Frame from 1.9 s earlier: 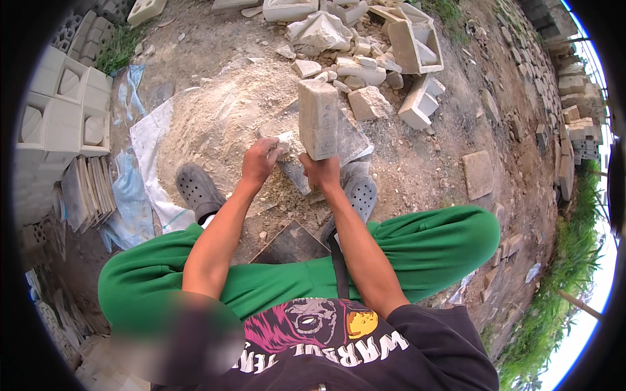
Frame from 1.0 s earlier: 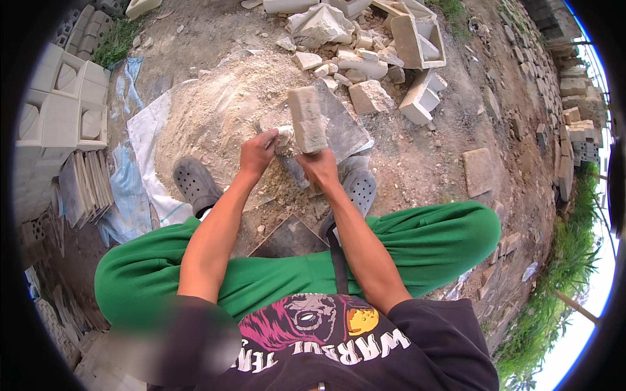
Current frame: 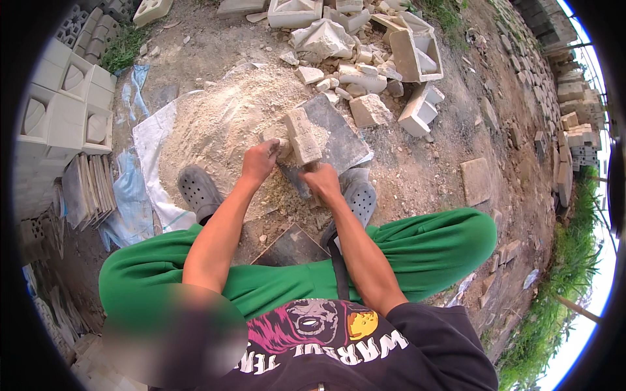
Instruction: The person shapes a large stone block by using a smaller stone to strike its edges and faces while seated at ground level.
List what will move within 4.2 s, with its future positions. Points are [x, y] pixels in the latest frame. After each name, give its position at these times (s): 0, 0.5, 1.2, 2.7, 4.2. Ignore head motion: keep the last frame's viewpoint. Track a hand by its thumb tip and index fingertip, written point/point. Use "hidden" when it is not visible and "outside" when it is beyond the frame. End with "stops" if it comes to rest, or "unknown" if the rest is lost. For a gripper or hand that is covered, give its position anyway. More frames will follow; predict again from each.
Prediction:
block-headed wooden mallet: [303, 137] [328, 129] [304, 136] [311, 139] [310, 139]
left hand: [277, 151]/[277, 141] [291, 146]/[286, 142] [282, 146]/[277, 137] [282, 144]/[276, 139] [276, 136]/[274, 129]
right hand: [303, 176]/[308, 177] [318, 165]/[321, 171] [298, 168]/[306, 165] [310, 176]/[317, 179] [301, 173]/[306, 178]

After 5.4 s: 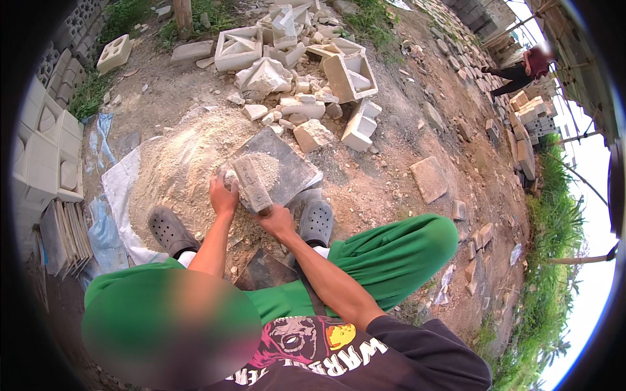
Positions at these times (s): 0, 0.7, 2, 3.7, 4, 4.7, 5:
block-headed wooden mallet: [252, 184] [259, 178] [269, 162] [265, 158] [258, 173] [265, 146] [258, 173]
small white stone chunk: [230, 179] [234, 176] [245, 179] stops
right hand: [256, 216]/[263, 210] [259, 211]/[268, 209] [260, 194]/[265, 198] [263, 193]/[267, 198] [260, 207]/[265, 207] [258, 186]/[265, 189] [262, 205]/[268, 208]

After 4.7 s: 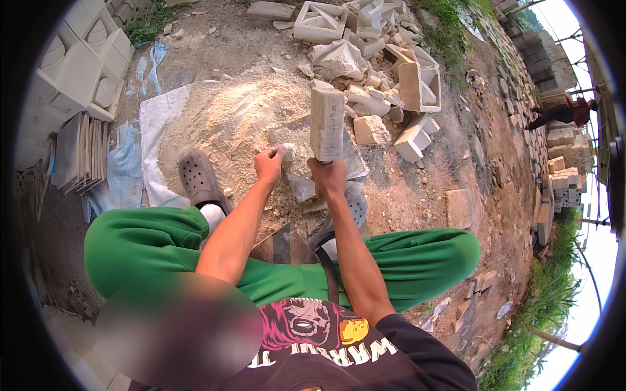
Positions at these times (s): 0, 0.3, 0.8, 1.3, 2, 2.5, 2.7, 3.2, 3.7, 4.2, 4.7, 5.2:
block-headed wooden mallet: [327, 125] [308, 149] [309, 149] [302, 151] [328, 148] [328, 127] [322, 140] [321, 140] [310, 151] [313, 151] [307, 147] [334, 107]
small white stone chunk: [286, 153] [288, 150] [289, 148] [281, 149] [294, 143] [294, 144] [301, 144] [295, 145] [292, 143] [293, 143] [289, 149] [287, 149]
left hand: [284, 148]/[282, 149] [282, 147]/[280, 148] [285, 145]/[283, 145] [277, 145]/[274, 144] [293, 147]/[285, 136] [286, 151]/[284, 142] [293, 148]/[294, 142] [288, 153]/[291, 146] [289, 155]/[290, 147] [292, 153]/[292, 148] [287, 154]/[288, 144] [285, 145]/[280, 145]
right hand: [308, 162]/[313, 167] [303, 182]/[306, 186] [303, 182]/[307, 186] [295, 186]/[300, 190] [312, 178]/[314, 185] [310, 161]/[315, 162] [306, 167]/[310, 170] [302, 168]/[307, 171] [300, 178]/[305, 180] [305, 180]/[308, 185] [300, 176]/[304, 181] [313, 148]/[319, 151]

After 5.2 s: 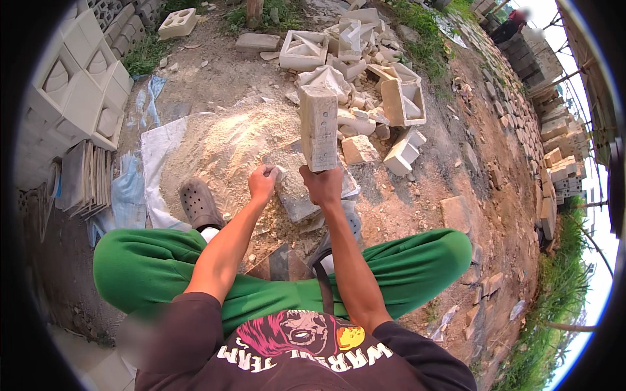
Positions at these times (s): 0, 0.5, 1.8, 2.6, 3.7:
block-headed wooden mallet: [319, 129] [317, 144] [296, 168] [293, 175] [302, 181]
small white stone chunk: [280, 172] [277, 173] [273, 173] [255, 174] [240, 216]
left hand: [278, 169]/[274, 169] [277, 171]/[274, 172] [271, 170]/[269, 171] [258, 175]/[247, 166] [289, 184]/[289, 173]
right hand: [302, 169]/[309, 171] [300, 178]/[303, 183] [292, 202]/[296, 203] [292, 206]/[299, 205] [297, 202]/[305, 203]

